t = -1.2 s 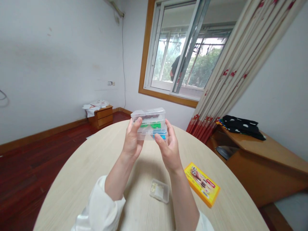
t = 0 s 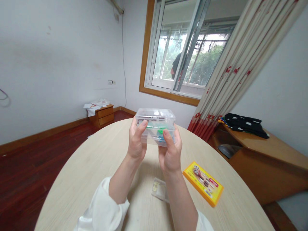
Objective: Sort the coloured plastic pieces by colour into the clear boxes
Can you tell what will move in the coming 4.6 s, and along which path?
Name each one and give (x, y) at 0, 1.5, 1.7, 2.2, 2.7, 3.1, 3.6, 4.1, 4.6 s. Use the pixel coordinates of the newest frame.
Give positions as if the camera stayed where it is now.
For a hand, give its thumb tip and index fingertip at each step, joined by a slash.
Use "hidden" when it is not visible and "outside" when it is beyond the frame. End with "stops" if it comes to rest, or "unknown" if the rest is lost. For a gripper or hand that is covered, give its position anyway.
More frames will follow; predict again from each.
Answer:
clear box for green pieces: (155, 128) (179, 122) (173, 122) (170, 123) (169, 122) (168, 123) (160, 119) stops
clear box of dark pieces: (155, 117) (169, 137) (167, 140) (165, 140) (166, 141) (164, 140) (157, 136) stops
clear box of blue pieces: (155, 138) (176, 132) (171, 132) (168, 133) (167, 133) (166, 133) (159, 129) stops
left hand: (147, 120)/(146, 110) (165, 138)/(159, 125) (168, 138)/(164, 122) (166, 136)/(163, 122) (162, 131)/(162, 118) (158, 126)/(156, 113) (152, 121)/(151, 114) stops
right hand: (164, 128)/(167, 118) (187, 126)/(188, 117) (178, 127)/(184, 118) (176, 128)/(183, 118) (173, 128)/(183, 119) (172, 130)/(180, 119) (164, 137)/(183, 114) (173, 133)/(179, 116) (162, 145)/(172, 118)

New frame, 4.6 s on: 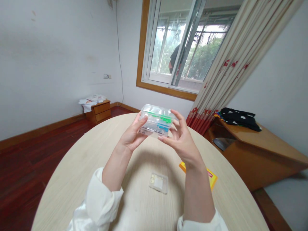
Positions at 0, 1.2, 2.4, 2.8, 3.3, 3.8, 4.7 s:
clear box for green pieces: (158, 114) (165, 113) (206, 160) stops
clear box of dark pieces: (154, 131) (159, 129) (200, 170) (199, 170) (198, 169) stops
clear box of blue pieces: (156, 124) (162, 122) (203, 166) stops
left hand: (149, 115)/(149, 107) (147, 115)/(146, 107) (144, 111)/(145, 108) (144, 111)/(145, 109) (143, 110)/(144, 109) (143, 110)/(144, 111) (142, 111)/(141, 113)
right hand: (159, 137)/(170, 110) (168, 132)/(179, 111) (206, 178)/(218, 165) (205, 178)/(217, 165) (207, 172)/(215, 164) (205, 169)/(216, 166) (202, 170)/(218, 165)

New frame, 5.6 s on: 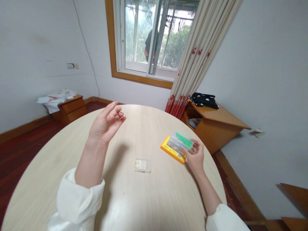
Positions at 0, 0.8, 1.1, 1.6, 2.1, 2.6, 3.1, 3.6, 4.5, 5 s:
clear box for green pieces: (183, 139) (180, 139) (180, 139) (180, 139) (180, 139) (180, 139) (180, 139) (180, 139) (174, 134) (161, 128)
clear box of dark pieces: (177, 146) (176, 147) (176, 147) (176, 147) (176, 147) (176, 147) (176, 147) (176, 147) (171, 142) (159, 135)
clear box of blue pieces: (180, 143) (178, 143) (178, 143) (178, 143) (178, 143) (178, 143) (178, 143) (178, 143) (172, 138) (160, 132)
small clear box for yellow pieces: (143, 166) (149, 153) (182, 133) (181, 135) (181, 137) (184, 139) (184, 139) (184, 139) (175, 130) (163, 124)
flat yellow box: (174, 151) (174, 151) (174, 151) (174, 151) (174, 151) (174, 151) (174, 151) (174, 151) (169, 147) (158, 139)
left hand: (117, 102)/(116, 104) (110, 100)/(109, 103) (108, 99)/(106, 103) (110, 99)/(107, 103) (112, 110)/(114, 109) (124, 195)/(121, 160) unknown
right hand: (182, 146)/(192, 140) (152, 158)/(150, 150) (181, 139)/(182, 132) (184, 140)/(182, 135) (177, 143)/(179, 132) (136, 182)/(138, 156) unknown

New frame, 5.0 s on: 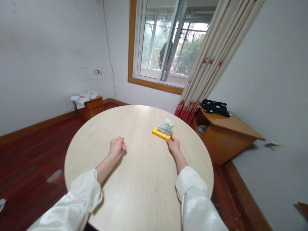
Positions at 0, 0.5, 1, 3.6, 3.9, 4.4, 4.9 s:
clear box of dark pieces: (164, 130) (159, 128) stops
clear box of blue pieces: (165, 128) (160, 125) stops
small clear box for yellow pieces: (167, 122) (162, 119) (162, 119) (162, 117) (162, 118) (156, 127) (142, 139)
flat yellow box: (162, 133) (157, 130) stops
left hand: (125, 138)/(118, 142) (129, 136)/(124, 139) (130, 138)/(123, 143) (129, 144)/(121, 150) (129, 144)/(121, 150) (138, 140)/(137, 136) (143, 139)/(143, 138)
right hand: (166, 140)/(168, 133) (164, 138)/(163, 133) (163, 139)/(163, 132) (172, 120)/(170, 116) (161, 122)/(162, 115) (154, 130)/(155, 122) (143, 143)/(141, 137)

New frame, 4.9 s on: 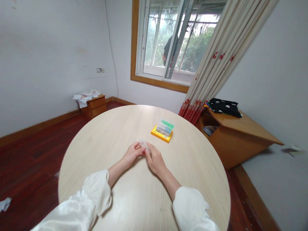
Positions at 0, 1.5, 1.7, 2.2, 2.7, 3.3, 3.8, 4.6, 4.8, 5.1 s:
clear box for green pieces: (167, 125) (167, 125) (167, 125) (167, 125) (167, 125) (167, 125) (167, 125) (143, 142) (141, 145) (140, 147)
small clear box for yellow pieces: (144, 146) (145, 145) (144, 146) (144, 147) (145, 143) (130, 137) (127, 137) stops
left hand: (146, 147)/(146, 145) (142, 151)/(143, 138) (141, 153)/(143, 139) (140, 153)/(144, 141) (139, 153)/(141, 139) (129, 140)/(123, 134) (126, 141)/(122, 137) (140, 144)/(140, 139) (142, 147)/(143, 142) (143, 147)/(144, 144)
right hand: (146, 150)/(144, 143) (151, 149)/(149, 149) (151, 148)/(149, 148) (153, 146)/(151, 143) (155, 145)/(153, 141) (155, 145)/(152, 142) (162, 128)/(167, 118) (145, 146)/(144, 137) (142, 149)/(141, 140) (143, 149)/(141, 142)

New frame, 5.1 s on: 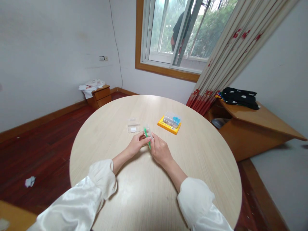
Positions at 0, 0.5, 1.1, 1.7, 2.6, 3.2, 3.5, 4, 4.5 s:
clear box for green pieces: (148, 138) (150, 137) (151, 138) (152, 142) (122, 124) (150, 143) (148, 132) (108, 117) (116, 125)
left hand: (151, 138)/(151, 135) (151, 140)/(153, 132) (151, 145)/(151, 127) (152, 154)/(157, 135) (123, 123)/(115, 110) (151, 151)/(154, 135) (147, 143)/(144, 122) (114, 119)/(105, 122) (115, 129)/(113, 130)
right hand: (151, 140)/(148, 133) (158, 137)/(153, 134) (162, 137)/(158, 137) (165, 136)/(161, 134) (159, 138)/(158, 129) (154, 142)/(150, 138) (156, 140)/(151, 132) (168, 130)/(171, 122) (174, 127)/(178, 122)

